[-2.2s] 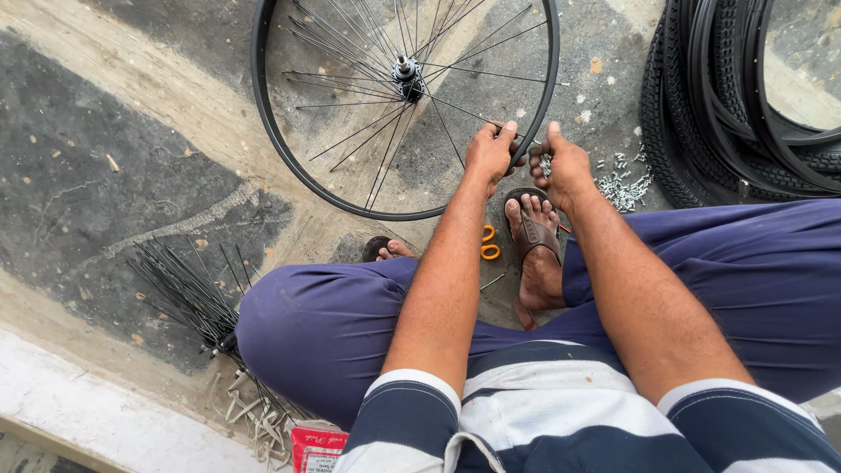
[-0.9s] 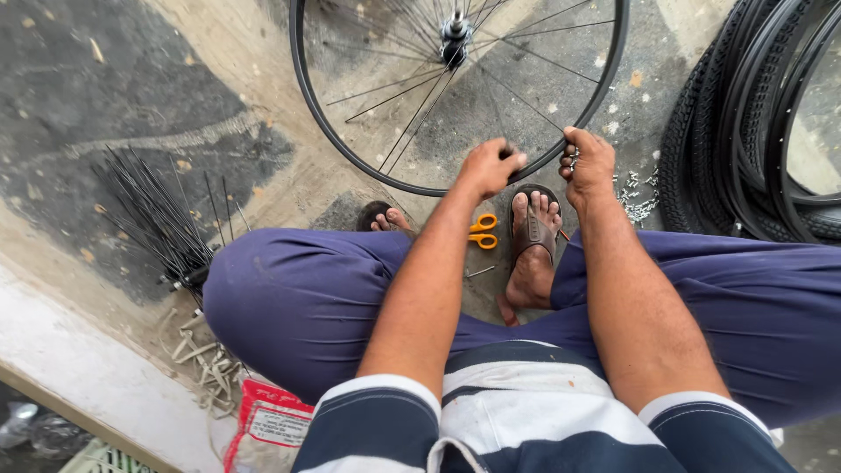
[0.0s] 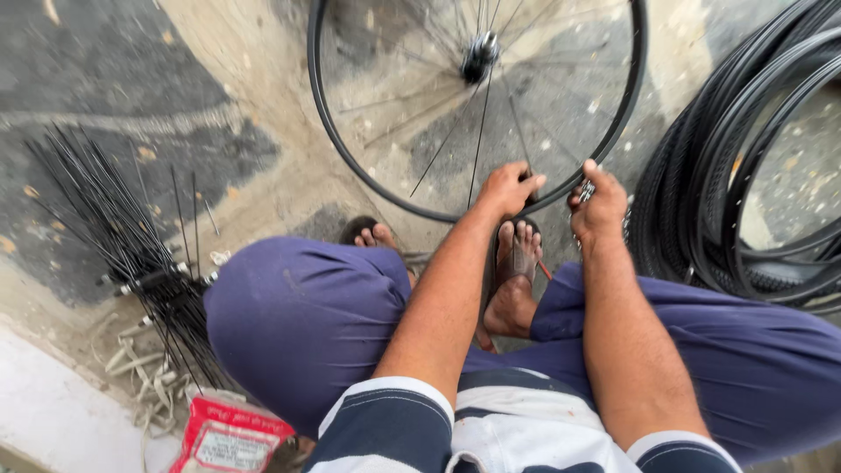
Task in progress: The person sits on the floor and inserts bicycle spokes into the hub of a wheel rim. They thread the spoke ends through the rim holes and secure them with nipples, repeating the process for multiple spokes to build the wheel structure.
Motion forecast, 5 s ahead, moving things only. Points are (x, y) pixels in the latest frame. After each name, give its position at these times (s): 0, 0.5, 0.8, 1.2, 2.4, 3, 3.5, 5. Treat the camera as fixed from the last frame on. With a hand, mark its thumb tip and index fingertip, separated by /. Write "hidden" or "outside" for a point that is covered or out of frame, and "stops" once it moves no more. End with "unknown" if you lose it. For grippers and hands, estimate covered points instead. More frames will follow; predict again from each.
black bicycle wheel rim with hub and spokes: (480, 55) (453, 53) (452, 55) (453, 48) (450, 51) (450, 51) (453, 51) (406, 89)
handful of silver spoke nipples: (586, 191) (563, 186) hidden hidden hidden hidden hidden hidden
left hand: (548, 178)/(531, 181) (538, 140)/(533, 150) (549, 128)/(542, 136) (545, 134)/(534, 143) (529, 143)/(523, 155) (528, 144)/(522, 156) (533, 143)/(528, 156) (338, 81)/(321, 94)
right hand: (591, 163)/(591, 172) (569, 153)/(562, 144) (554, 162)/(551, 156) (548, 169)/(547, 162) (555, 167)/(534, 189) (542, 165)/(537, 178) (547, 163)/(536, 179) (488, 178)/(490, 183)

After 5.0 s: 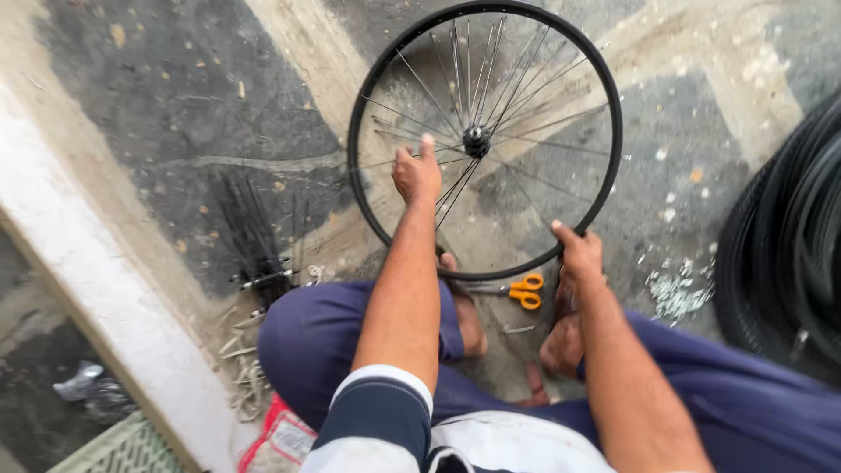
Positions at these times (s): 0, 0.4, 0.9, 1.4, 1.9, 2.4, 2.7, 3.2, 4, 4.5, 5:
black bicycle wheel rim with hub and spokes: (480, 141) (481, 140) (495, 129) (511, 124) (516, 123) (515, 124) (508, 123) (504, 123) stops
handful of silver spoke nipples: hidden hidden (616, 232) (645, 251) (638, 257) (637, 259) (613, 264) (599, 256) hidden hidden hidden
left hand: (424, 134)/(410, 145) (492, 219)/(481, 218) (558, 220)/(551, 225) (596, 215)/(592, 221) (600, 218)/(589, 225) (597, 208)/(593, 218) (594, 208)/(588, 221) (586, 207)/(580, 219) (580, 205)/(576, 217) stops
right hand: (555, 222)/(558, 226) (557, 207)/(559, 221) (624, 199)/(612, 209) (644, 218)/(636, 224) (638, 237)/(644, 233) (636, 233)/(638, 230) (612, 237)/(612, 233) (603, 230)/(599, 227) (611, 218)/(591, 243) (603, 215)/(589, 241) (605, 214)/(590, 235)

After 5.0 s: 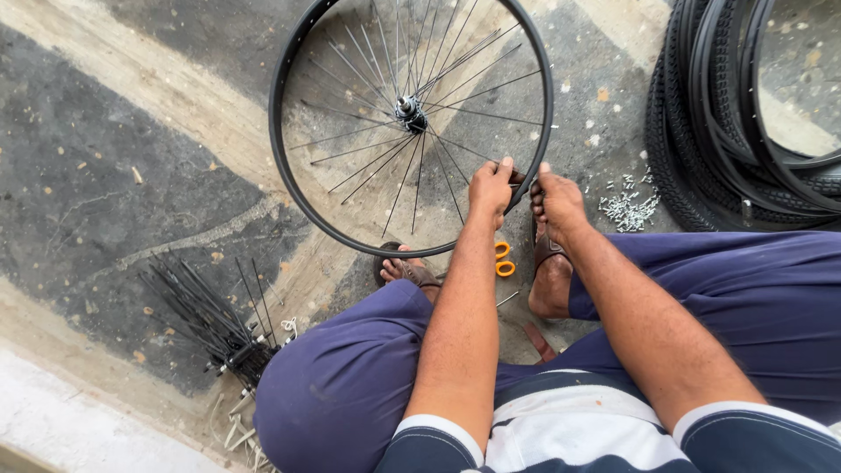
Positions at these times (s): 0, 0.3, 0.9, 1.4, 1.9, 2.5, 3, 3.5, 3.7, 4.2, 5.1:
black bicycle wheel rim with hub and spokes: (410, 113) (410, 114) (414, 111) (421, 111) (430, 104) (429, 101) (436, 100) (448, 92) (447, 95) (430, 97) (423, 100)
handful of silver spoke nipples: hidden hidden hidden (561, 185) (575, 174) (577, 170) (586, 166) (599, 159) (596, 159) hidden hidden
left hand: (509, 158)/(516, 171) (518, 158)/(522, 164) (498, 160)/(481, 164) (518, 181)/(516, 177) (531, 175)/(521, 184) (532, 171)/(527, 185) (536, 169)/(535, 184) (552, 162)/(547, 169) (553, 161)/(548, 169) (536, 154)/(536, 161) (523, 158)/(526, 166)
right hand: (539, 162)/(534, 186) (532, 178)/(529, 169) (533, 168)/(540, 172) (549, 161)/(556, 165) (569, 145)/(570, 151) (573, 138)/(570, 145) (584, 136)/(581, 141) (600, 128)/(595, 135) (595, 129)/(588, 138) (573, 182)/(572, 172) (547, 181)/(548, 175)

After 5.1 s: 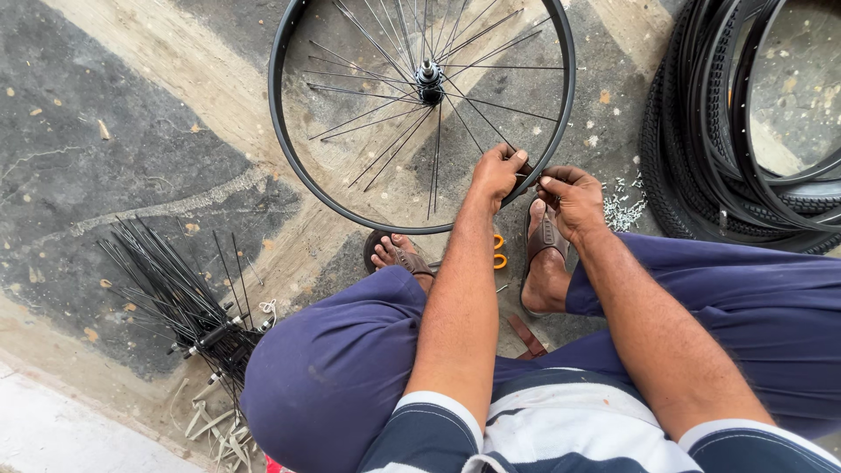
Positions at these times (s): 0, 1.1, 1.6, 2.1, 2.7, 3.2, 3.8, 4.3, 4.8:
left hand: (523, 152)/(525, 161) (522, 152)/(524, 160) (523, 151)/(523, 160) (523, 151)/(524, 160) (523, 151)/(523, 161) (526, 155)/(523, 161) (536, 167)/(533, 169) (543, 160)/(525, 171) (509, 114)/(479, 119)
right hand: (544, 178)/(545, 172) (544, 164)/(541, 178) (546, 168)/(542, 173) (546, 171)/(542, 175) (545, 168)/(539, 184) (543, 177)/(536, 168) (547, 177)/(542, 176) (563, 158)/(554, 171) (556, 162)/(558, 179)

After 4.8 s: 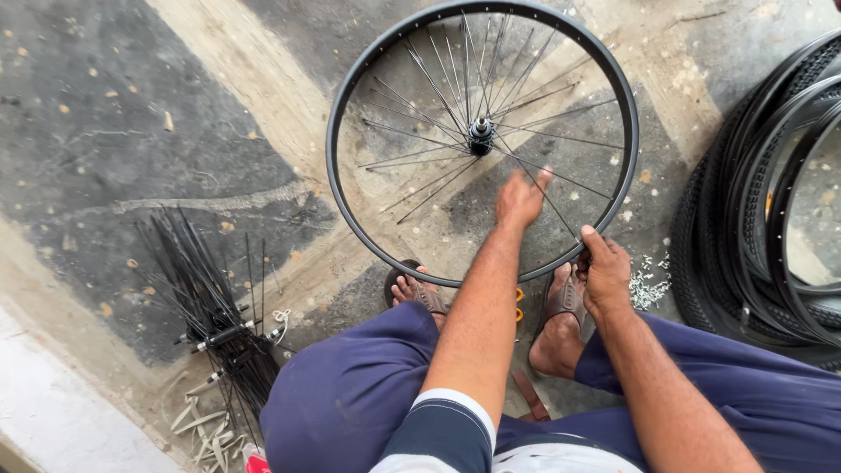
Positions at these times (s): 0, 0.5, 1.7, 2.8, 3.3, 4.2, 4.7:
black bicycle wheel rim with hub and spokes: (481, 138) (483, 139) (464, 152) (465, 151) (461, 146) (465, 145) (471, 143)
handful of silver spoke nipples: hidden hidden hidden hidden hidden (608, 230) (624, 250)
left hand: (549, 174)/(517, 172) (463, 166)/(454, 148) (414, 162)/(429, 160) (436, 131)/(434, 132) (458, 217)/(452, 223) (569, 224)/(567, 230) (573, 209)/(575, 221)
right hand: (588, 230)/(587, 246) (574, 240)/(574, 247) (562, 232)/(560, 237) (552, 234)/(556, 239) (544, 232)/(558, 235) (615, 211)/(602, 205) (625, 217)/(616, 219)

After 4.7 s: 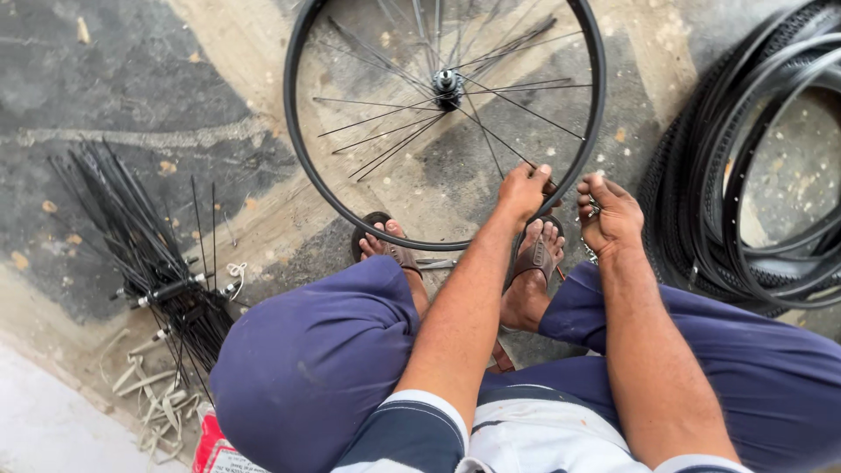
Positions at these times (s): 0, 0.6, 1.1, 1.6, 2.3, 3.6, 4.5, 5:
left hand: (547, 167)/(548, 179) (552, 169)/(550, 181) (549, 168)/(539, 179) (548, 168)/(539, 180) (555, 179)/(551, 180) (548, 166)/(535, 176) outside outside
right hand: (597, 176)/(588, 178) (574, 192)/(576, 189) (563, 190)/(563, 182) (563, 191)/(564, 184) (558, 190)/(562, 183) (563, 170)/(553, 178) (547, 160)/(539, 182) (540, 158)/(533, 181)

